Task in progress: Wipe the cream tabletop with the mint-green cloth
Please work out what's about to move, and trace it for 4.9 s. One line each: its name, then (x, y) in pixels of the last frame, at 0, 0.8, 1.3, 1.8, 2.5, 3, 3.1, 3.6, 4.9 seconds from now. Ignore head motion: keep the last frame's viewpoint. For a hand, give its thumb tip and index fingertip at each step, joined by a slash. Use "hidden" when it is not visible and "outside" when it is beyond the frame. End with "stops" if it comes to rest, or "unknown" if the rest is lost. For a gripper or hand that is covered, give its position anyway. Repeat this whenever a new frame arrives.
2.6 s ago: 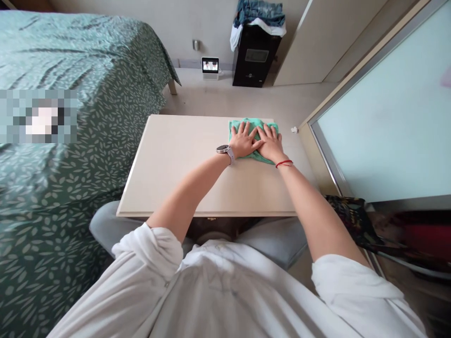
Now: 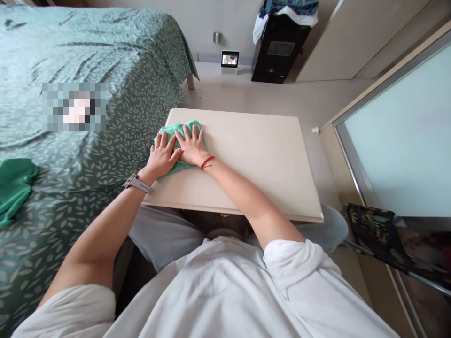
mint-green cloth: (178, 147) (277, 150) (257, 152) (175, 159) (261, 154) (269, 170) (253, 167) (174, 170) (227, 182)
left hand: (181, 149)/(177, 135) (283, 156)/(279, 138) (261, 158)/(260, 140) (174, 162)/(166, 146) (275, 161)/(262, 141) (273, 180)/(272, 157) (256, 176)/(254, 154) (175, 177)/(169, 161) (233, 191)/(227, 168)
right hand: (177, 148)/(177, 132) (272, 151)/(278, 138) (253, 153)/(260, 138) (167, 161)/(165, 144) (260, 157)/(261, 140) (263, 170)/(271, 155) (247, 168)/(253, 152) (170, 176)/(170, 157) (224, 184)/(227, 165)

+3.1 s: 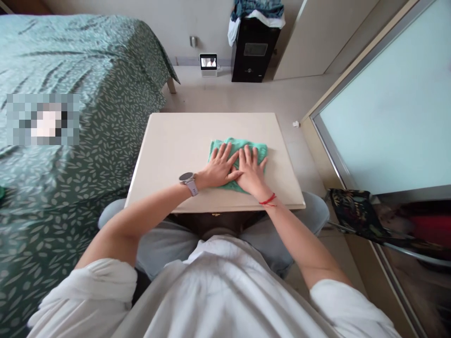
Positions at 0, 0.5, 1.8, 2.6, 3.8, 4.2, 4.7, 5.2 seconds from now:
mint-green cloth: (237, 164) (158, 177) (213, 182) (193, 188) (166, 172) (165, 166) (258, 155) (229, 145)
left hand: (240, 173)/(237, 152) (160, 183)/(153, 167) (220, 190)/(212, 168) (206, 195)/(196, 174) (172, 171)/(166, 155) (177, 161)/(165, 149) (270, 155)/(261, 139) (236, 144)/(230, 130)
right hand: (231, 166)/(236, 150) (155, 182)/(153, 163) (211, 184)/(212, 165) (197, 192)/(193, 173) (167, 170)/(165, 153) (172, 164)/(165, 149) (261, 154)/(259, 140) (230, 143)/(230, 130)

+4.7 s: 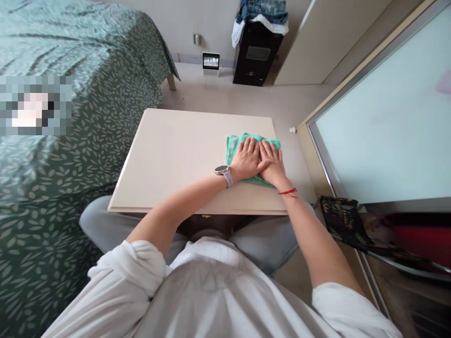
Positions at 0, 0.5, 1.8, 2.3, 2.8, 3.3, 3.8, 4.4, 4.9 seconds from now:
mint-green cloth: (253, 159) (225, 146) (258, 146) (209, 134) (153, 136) (196, 124) (255, 132) (232, 129) (158, 132)
left hand: (265, 160)/(257, 143) (232, 146)/(227, 132) (273, 144)/(266, 131) (215, 131)/(211, 119) (153, 129)/(149, 121) (208, 116)/(200, 109) (267, 128)/(264, 118) (236, 127)/(236, 117) (161, 130)/(157, 118)
right hand: (256, 158)/(255, 143) (226, 144)/(227, 131) (262, 144)/(264, 132) (211, 132)/(212, 120) (147, 132)/(147, 120) (202, 119)/(199, 109) (258, 127)/(262, 119) (234, 128)/(237, 117) (159, 131)/(156, 117)

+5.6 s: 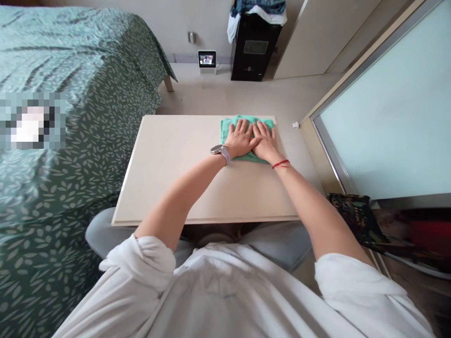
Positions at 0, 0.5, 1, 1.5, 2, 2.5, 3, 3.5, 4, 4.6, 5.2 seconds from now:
mint-green cloth: (247, 139) (242, 148) (153, 160) (229, 150) (265, 164) (166, 167) (179, 174) (270, 175) (223, 178) (153, 197) (274, 186)
left hand: (256, 138)/(251, 124) (248, 149)/(248, 135) (162, 157)/(157, 142) (243, 148)/(231, 134) (275, 169)/(271, 150) (172, 169)/(169, 153) (195, 171)/(182, 156) (291, 180)/(280, 158) (231, 185)/(230, 164) (171, 193)/(156, 179) (300, 198)/(286, 172)
right hand: (249, 139)/(250, 125) (242, 148)/(248, 135) (157, 157)/(155, 142) (233, 149)/(230, 135) (266, 165)/(271, 149) (171, 168)/(171, 150) (189, 176)/(182, 156) (276, 179)/(279, 161) (223, 183)/(227, 164) (166, 198)/(156, 179) (284, 194)/(286, 174)

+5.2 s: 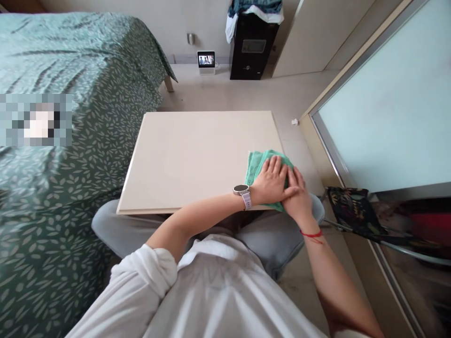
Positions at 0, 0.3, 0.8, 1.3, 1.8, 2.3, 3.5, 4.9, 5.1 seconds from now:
mint-green cloth: (270, 178) (262, 186) (161, 196) (149, 169) (188, 126) (256, 131) (162, 154) (156, 161) (151, 175)
left hand: (294, 188)/(282, 165) (277, 206)/(269, 177) (172, 210)/(165, 188) (150, 159)/(139, 151) (198, 118)/(191, 112) (270, 127)/(266, 118) (179, 147)/(168, 136) (166, 157)/(161, 144) (163, 168)/(151, 156)
right hand: (280, 185)/(281, 167) (263, 193)/(268, 177) (164, 209)/(162, 187) (147, 165)/(137, 150) (194, 123)/(191, 112) (263, 132)/(267, 120) (175, 152)/(166, 138) (163, 160)/(161, 144) (159, 173)/(151, 156)

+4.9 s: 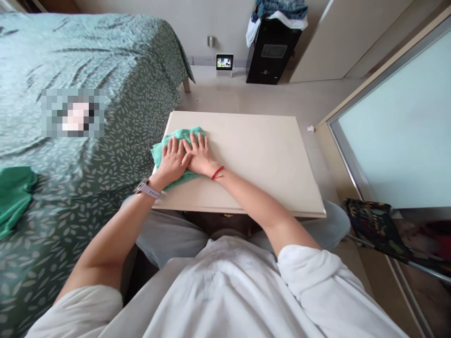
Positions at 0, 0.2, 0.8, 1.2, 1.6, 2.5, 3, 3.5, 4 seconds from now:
mint-green cloth: (180, 158) (174, 170) (273, 161) (285, 177) (207, 169) (265, 176) (288, 193) (191, 191) (172, 166)
left hand: (190, 155)/(185, 141) (187, 165)/(175, 152) (289, 166)/(279, 147) (300, 185)/(294, 163) (214, 172)/(211, 155) (284, 183)/(273, 161) (303, 211)/(296, 184) (200, 206)/(194, 184) (176, 159)/(166, 149)
right hand: (187, 157)/(185, 141) (183, 169)/(175, 153) (276, 166)/(278, 149) (287, 182)/(294, 165) (209, 173)/(212, 155) (272, 182)/(271, 164) (288, 199)/(294, 184) (193, 204)/(192, 184) (170, 160)/(167, 147)

